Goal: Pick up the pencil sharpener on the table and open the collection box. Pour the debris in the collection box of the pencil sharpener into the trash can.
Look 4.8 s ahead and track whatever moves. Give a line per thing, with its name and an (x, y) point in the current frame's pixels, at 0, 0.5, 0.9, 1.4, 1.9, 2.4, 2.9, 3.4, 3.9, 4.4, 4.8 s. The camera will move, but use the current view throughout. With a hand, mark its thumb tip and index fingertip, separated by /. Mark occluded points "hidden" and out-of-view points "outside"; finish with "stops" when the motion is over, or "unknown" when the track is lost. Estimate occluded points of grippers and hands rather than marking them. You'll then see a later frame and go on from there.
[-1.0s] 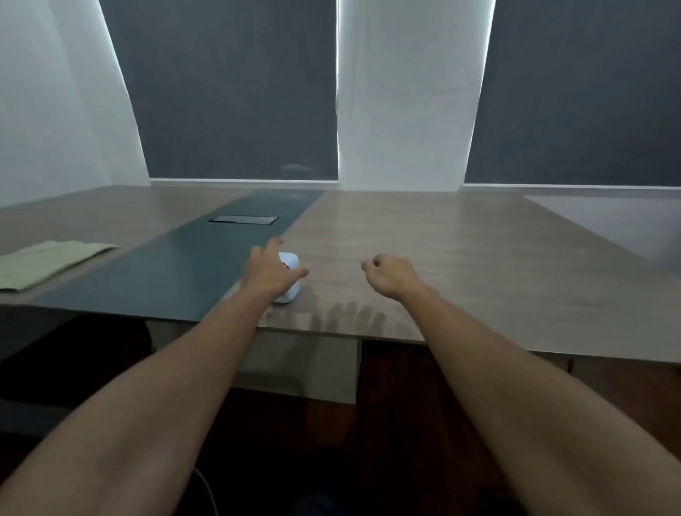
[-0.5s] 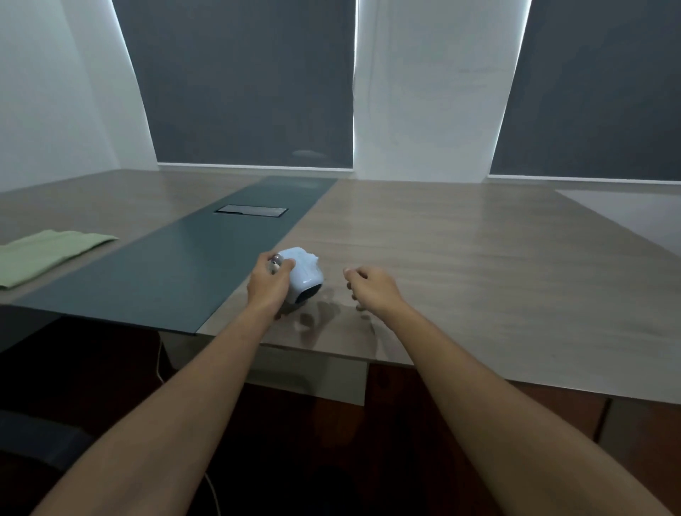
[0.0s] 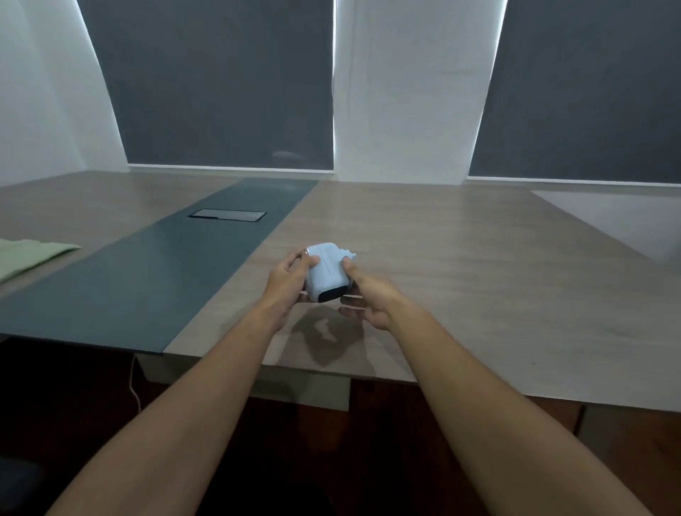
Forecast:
light blue pencil sharpener: (327, 271) (367, 277) (368, 297) (379, 324) stops
translucent shavings collection box: hidden (401, 285) (436, 287) (558, 299) outside outside outside outside outside outside outside
left hand: (317, 260)/(317, 249) (361, 271)/(353, 250) (373, 298)/(362, 268) (459, 271)/(435, 243) outside outside outside outside outside outside outside
right hand: (340, 260)/(336, 280) (404, 272)/(408, 279) (443, 278)/(460, 288) (569, 289)/(594, 305) outside outside outside outside outside outside outside

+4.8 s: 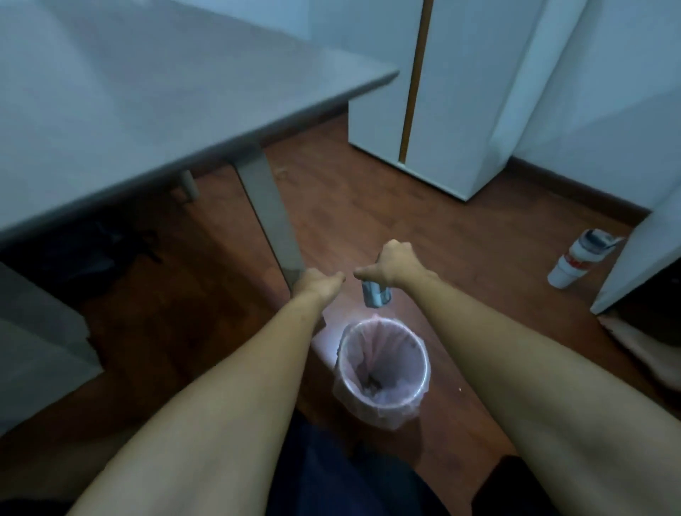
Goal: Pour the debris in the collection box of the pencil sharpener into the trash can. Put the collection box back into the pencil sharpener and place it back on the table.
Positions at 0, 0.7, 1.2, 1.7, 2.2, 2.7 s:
translucent shavings collection box: (375, 290) (128, 31) outside outside outside hidden
left hand: (344, 272)/(327, 284) outside outside outside outside outside
right hand: (352, 273)/(381, 278) outside outside outside outside outside

